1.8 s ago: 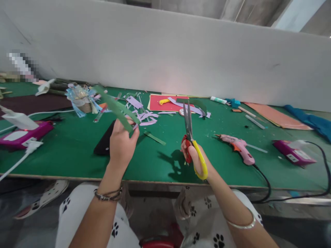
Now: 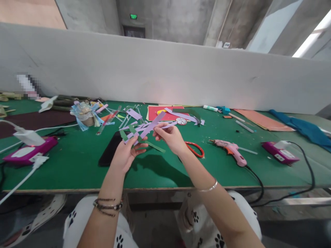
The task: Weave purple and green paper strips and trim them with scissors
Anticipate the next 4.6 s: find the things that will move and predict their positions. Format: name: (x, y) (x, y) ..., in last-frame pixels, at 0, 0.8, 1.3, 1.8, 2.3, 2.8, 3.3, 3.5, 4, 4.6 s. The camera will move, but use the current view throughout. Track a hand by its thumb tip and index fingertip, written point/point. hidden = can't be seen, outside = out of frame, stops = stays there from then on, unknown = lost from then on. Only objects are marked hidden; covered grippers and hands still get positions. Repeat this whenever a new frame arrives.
scissors with yellow and red handles: (190, 147) (190, 147) (190, 147) (190, 147) (181, 145) (180, 145) (179, 146) (171, 154) (165, 160) (169, 158)
woven purple and green paper strips: (136, 134) (101, 134) (119, 135) (148, 144) (142, 141) (141, 139) (144, 139) (142, 140) (139, 140) (145, 142)
short green paper strip: (156, 147) (154, 141) (146, 127) hidden hidden hidden hidden hidden hidden hidden
left hand: (139, 135)/(139, 135) (102, 130)/(105, 134) (124, 135)/(121, 136) (157, 146)/(156, 143) (148, 139)/(147, 143) (147, 136)/(145, 137) (151, 135)/(149, 132) (150, 134)/(148, 132) (148, 133)/(146, 132) (153, 139)/(154, 135)
right hand: (154, 126)/(155, 130) (152, 149)/(153, 145) (146, 127)/(144, 125) (156, 144)/(157, 146) (183, 155)/(183, 152) (187, 154)/(188, 150) (170, 153)/(174, 158) (164, 165)/(172, 164) (163, 172)/(170, 169) (162, 168)/(170, 169)

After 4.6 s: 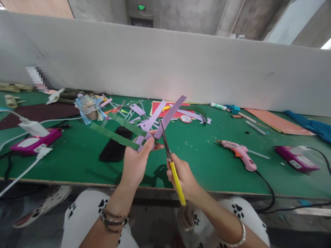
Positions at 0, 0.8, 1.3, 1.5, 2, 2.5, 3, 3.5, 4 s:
scissors with yellow and red handles: (170, 158) (171, 157) (171, 157) (171, 157) (171, 157) (171, 156) (171, 156) (170, 152) (171, 150)
right hand: (163, 168)/(171, 170) (163, 167)/(170, 170) (164, 167)/(170, 170) (164, 167)/(170, 170) (164, 166)/(170, 170) (164, 166)/(170, 170) (164, 165)/(171, 169) (166, 162)/(173, 169) (166, 159)/(173, 169)

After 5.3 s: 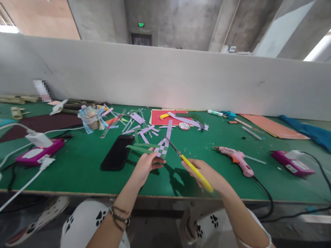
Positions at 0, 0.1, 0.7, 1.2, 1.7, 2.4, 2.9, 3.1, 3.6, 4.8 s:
scissors with yellow and red handles: (180, 156) (179, 156) (176, 155) (174, 154) (173, 156) (176, 157) (175, 160) (175, 159) (174, 161) (176, 164)
woven purple and green paper strips: (161, 150) (159, 152) (156, 149) (152, 144) (152, 145) (155, 143) (153, 141) (153, 141) (151, 140) (150, 134)
left hand: (160, 152)/(158, 152) (159, 151)/(157, 153) (160, 150)/(159, 150) (156, 147)/(156, 155) (155, 148)/(156, 158) (156, 147)/(154, 150) (154, 146)/(151, 147) (153, 145)/(151, 147) (152, 143)/(149, 142) (159, 137)/(153, 148)
right hand: (179, 162)/(191, 172) (178, 162)/(189, 172) (174, 163)/(184, 173) (173, 162)/(178, 173) (172, 162)/(177, 174) (175, 164)/(177, 175) (175, 166)/(173, 176) (175, 167)/(173, 177) (174, 168)/(173, 177) (178, 174)/(173, 181)

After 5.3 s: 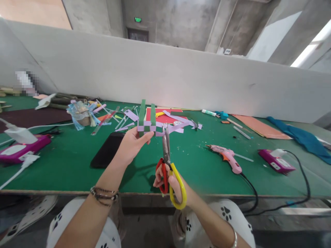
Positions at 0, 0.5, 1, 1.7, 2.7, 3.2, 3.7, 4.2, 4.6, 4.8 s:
scissors with yellow and red handles: (168, 161) (158, 171) (167, 173) (165, 167) (166, 165) stops
woven purple and green paper strips: (147, 127) (123, 119) (104, 118) (122, 121) (131, 124) (131, 125) stops
left hand: (153, 133)/(148, 137) (128, 120)/(124, 120) (117, 122)/(110, 115) (129, 124)/(124, 124) (140, 129)/(136, 127) (140, 130)/(136, 127) (141, 130)/(137, 126) stops
right hand: (170, 177)/(162, 180) (171, 199)/(150, 190) (175, 184)/(162, 197) (161, 175)/(175, 181) (163, 172)/(176, 182) stops

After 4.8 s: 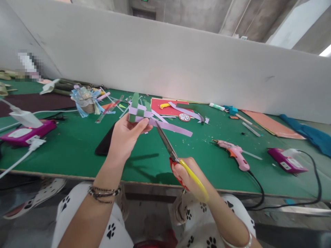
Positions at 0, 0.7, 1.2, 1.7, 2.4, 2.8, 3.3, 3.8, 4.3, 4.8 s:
scissors with yellow and red handles: (175, 158) (175, 156) (176, 156) (178, 156) (175, 157) (175, 157) (175, 157) (180, 153) (204, 142) (202, 140)
woven purple and green paper strips: (140, 114) (142, 116) (145, 116) (143, 116) (141, 116) (143, 117) (143, 116) (141, 115) (155, 136) (170, 149)
left hand: (150, 118)/(144, 117) (152, 119)/(146, 119) (155, 122)/(150, 119) (153, 121)/(148, 119) (150, 120)/(146, 118) (153, 122)/(148, 119) (153, 122)/(148, 119) (149, 121)/(146, 117) (152, 130)/(146, 142) (170, 145)/(159, 157)
right hand: (170, 163)/(182, 177) (173, 160)/(183, 177) (181, 164)/(182, 176) (177, 161)/(184, 176) (178, 170)/(180, 174) (178, 168)/(182, 174) (177, 167)/(183, 174) (182, 161)/(185, 172) (185, 147)/(192, 155) (180, 150)/(188, 153)

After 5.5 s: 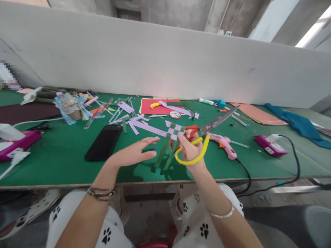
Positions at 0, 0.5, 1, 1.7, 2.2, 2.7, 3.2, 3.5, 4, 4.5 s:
scissors with yellow and red handles: (204, 132) (197, 134) (168, 147) (164, 154) (164, 155) (165, 156) (164, 154) (165, 154) stops
woven purple and green paper strips: (175, 131) (170, 136) (138, 115) (137, 114) (134, 113) (132, 112) (135, 113) stops
left hand: (160, 155)/(161, 143) (167, 141)/(165, 151) (135, 120)/(139, 130) (136, 120)/(140, 134) (135, 117)/(140, 134) (133, 118)/(138, 132) (136, 120)/(140, 135) (141, 121)/(142, 138) (139, 119)/(144, 134) (139, 118)/(143, 133)
right hand: (179, 134)/(188, 139) (173, 139)/(183, 142) (160, 159)/(167, 158) (157, 162)/(169, 165) (157, 163)/(170, 167) (158, 164)/(170, 167) (159, 162)/(171, 166) (159, 161)/(171, 166) (159, 162)/(173, 165) (158, 164)/(175, 164)

